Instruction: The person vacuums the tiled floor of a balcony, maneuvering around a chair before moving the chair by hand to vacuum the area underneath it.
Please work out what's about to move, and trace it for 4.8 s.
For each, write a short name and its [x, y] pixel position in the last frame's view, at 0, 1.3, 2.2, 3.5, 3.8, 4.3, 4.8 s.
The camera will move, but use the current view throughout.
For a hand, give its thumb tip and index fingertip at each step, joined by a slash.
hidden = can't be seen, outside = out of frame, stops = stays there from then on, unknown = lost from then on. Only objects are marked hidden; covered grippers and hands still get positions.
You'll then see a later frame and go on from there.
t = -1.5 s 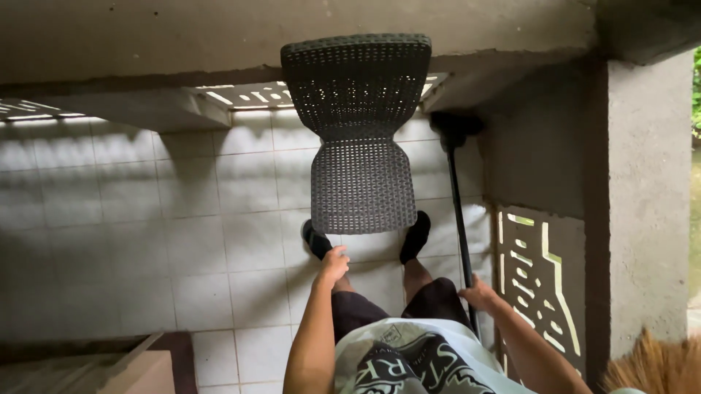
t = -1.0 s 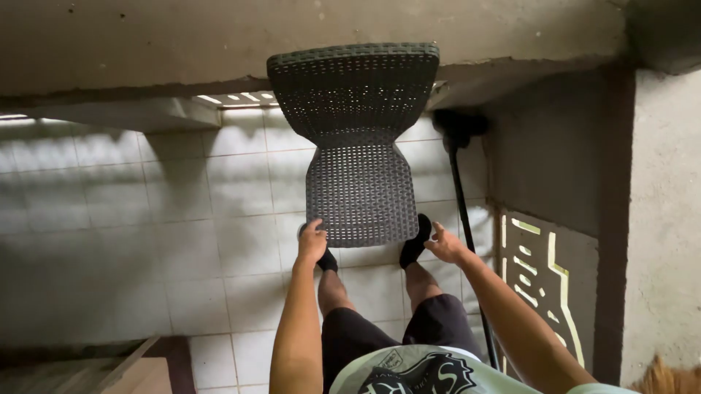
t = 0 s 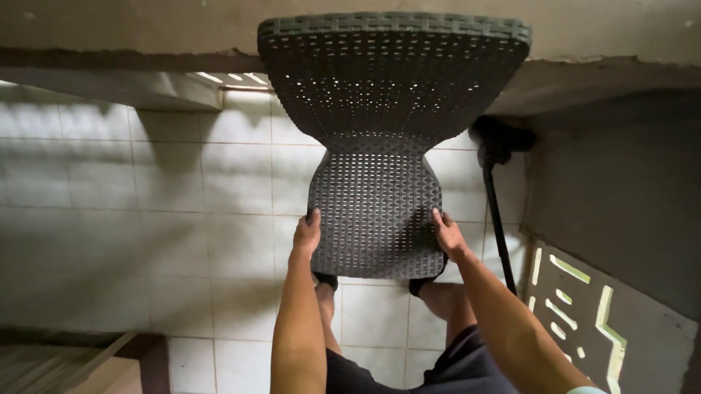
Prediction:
black woven plastic chair: [377, 151] [326, 126] [265, 149] [230, 180] [240, 197] [205, 175] [149, 156]
left hand: [315, 210]/[304, 215] [270, 215]/[287, 233] [216, 241]/[238, 262] [175, 269]/[196, 282] [191, 272]/[203, 277] [177, 268]/[159, 265] [214, 241]/[204, 229]
right hand: [433, 211]/[431, 214] [410, 179]/[418, 194] [343, 191]/[362, 204] [295, 213]/[315, 221] [316, 239]/[327, 233] [312, 228]/[324, 219] [318, 217]/[328, 210]

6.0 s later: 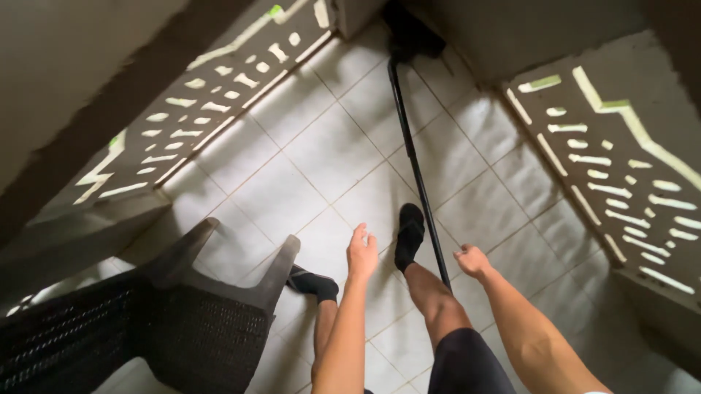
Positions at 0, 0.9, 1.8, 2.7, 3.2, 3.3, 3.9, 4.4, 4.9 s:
black vacuum wand with floor nozzle: [415, 170] [406, 157] [425, 191] [455, 276] [453, 281] [451, 283] [509, 332] [513, 350] [475, 289]
left hand: [371, 234]/[362, 222] [376, 239]/[369, 224] [435, 297]/[440, 287] [478, 325]/[495, 345] [441, 325]/[475, 340] [441, 314]/[466, 327] [509, 349]/[519, 359] [503, 359]/[518, 367] [484, 338]/[476, 318]
right hand: [455, 252]/[464, 246] [410, 278]/[416, 280] [445, 277]/[446, 275] [473, 330]/[482, 289] [459, 332]/[460, 319] [466, 350]/[463, 332] outside/[522, 358] outside [480, 356]/[489, 316]

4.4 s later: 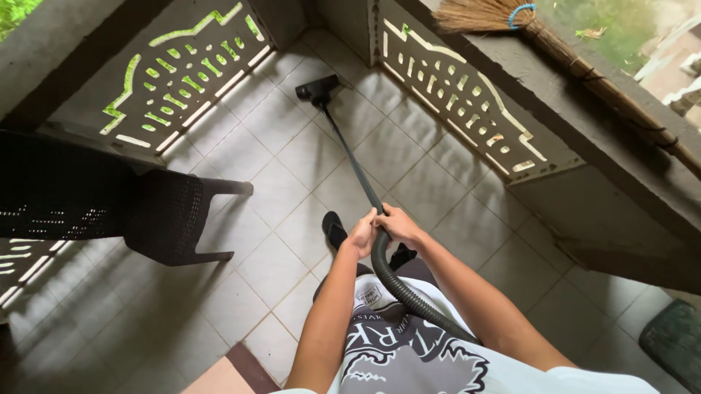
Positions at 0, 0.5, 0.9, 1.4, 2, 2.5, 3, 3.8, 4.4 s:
black vacuum wand with floor nozzle: [355, 164] [341, 144] [334, 128] [349, 141] [405, 195] [404, 184] [348, 149] [347, 183] [414, 217]
left hand: [375, 205]/[392, 217] [360, 191]/[366, 193] [354, 173]/[365, 174] [378, 190]/[384, 190] [451, 250]/[454, 259] [444, 233]/[437, 223] [385, 198]/[388, 192] [387, 233]/[394, 227] [476, 268]/[479, 283]
right hand: [374, 214]/[374, 218] [361, 208]/[372, 188] [360, 183]/[371, 175] [378, 207]/[391, 185] [445, 277]/[449, 265] [445, 260]/[449, 242] [390, 208]/[395, 189] [392, 243]/[397, 220] [488, 306]/[480, 291]

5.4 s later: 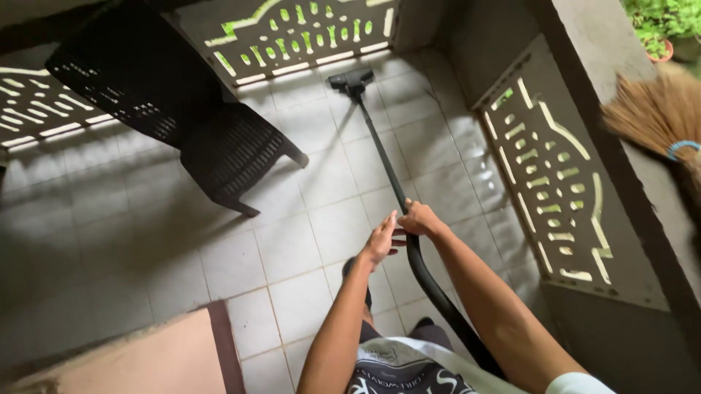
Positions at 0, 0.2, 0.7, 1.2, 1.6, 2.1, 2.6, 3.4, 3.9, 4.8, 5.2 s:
black vacuum wand with floor nozzle: [384, 161] [380, 152] [405, 195] [433, 257] [433, 263] [405, 217] [383, 162] [414, 245] [426, 275] [387, 167] [390, 189]
left hand: [394, 217]/[398, 213] [392, 213]/[399, 211] [432, 258]/[440, 263] [476, 325]/[472, 317] [476, 336]/[473, 325] [439, 284]/[437, 278] [407, 223]/[413, 217] [451, 330]/[451, 335] [467, 364]/[467, 365] [406, 238]/[410, 229] [412, 256]/[415, 247]
right hand: [399, 221]/[409, 204] [397, 215]/[407, 198] [422, 278]/[434, 257] [462, 355]/[467, 347] [460, 361]/[464, 354] [423, 305]/[431, 297] [408, 241]/[408, 242] [441, 340]/[445, 338] [463, 391]/[460, 379] [404, 239]/[411, 226] [408, 269]/[414, 255]

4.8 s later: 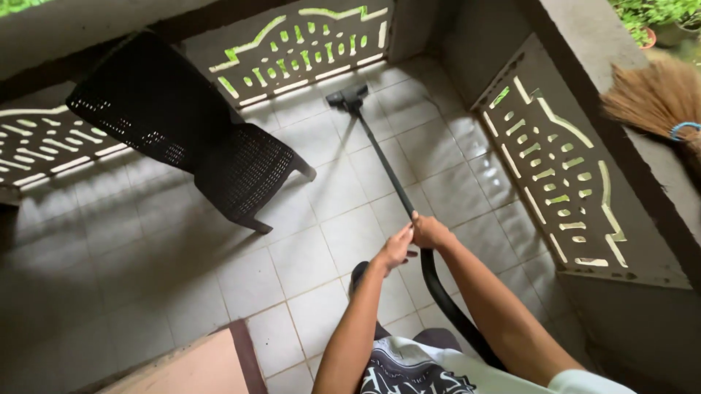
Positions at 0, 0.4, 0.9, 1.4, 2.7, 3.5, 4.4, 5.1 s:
black vacuum wand with floor nozzle: [387, 166] [392, 187] [426, 256] [431, 252] [378, 186] [403, 267] [363, 186] [376, 184]
left hand: [412, 232]/[415, 224] [420, 249]/[422, 241] [480, 332]/[479, 338] [491, 331]/[487, 316] [400, 254]/[403, 251] [443, 335]/[445, 333] [382, 247]/[391, 252] [392, 251]/[398, 251]
right hand: [410, 234]/[415, 222] [417, 263]/[421, 249] [463, 357]/[468, 349] [490, 359]/[484, 350] [418, 253]/[421, 243] [448, 379]/[447, 343] [379, 262]/[392, 240] [411, 261]/[413, 235]

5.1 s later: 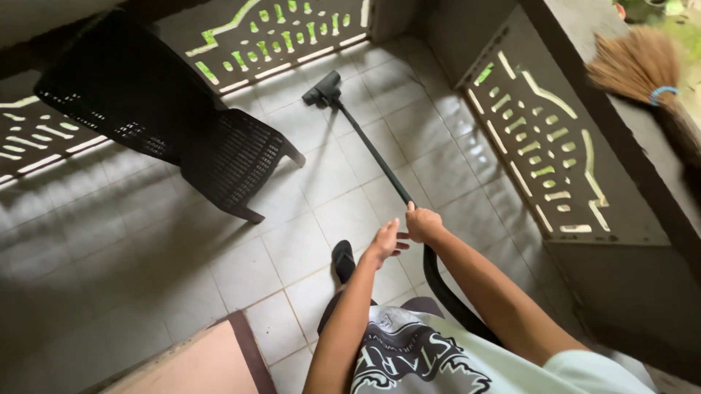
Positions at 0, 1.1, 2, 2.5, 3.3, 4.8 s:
black vacuum wand with floor nozzle: [377, 155] [421, 225] [368, 143] [398, 188] [416, 222] [407, 198]
left hand: [397, 220]/[402, 222] [456, 290]/[455, 280] [383, 212]/[387, 207] [422, 250]/[425, 246] [460, 290]/[460, 287] [441, 272]/[439, 261]
right hand: [416, 229]/[416, 205] [451, 316]/[452, 304] [394, 214]/[398, 197] [423, 271]/[429, 249] [459, 325]/[454, 312] [444, 288]/[447, 261]

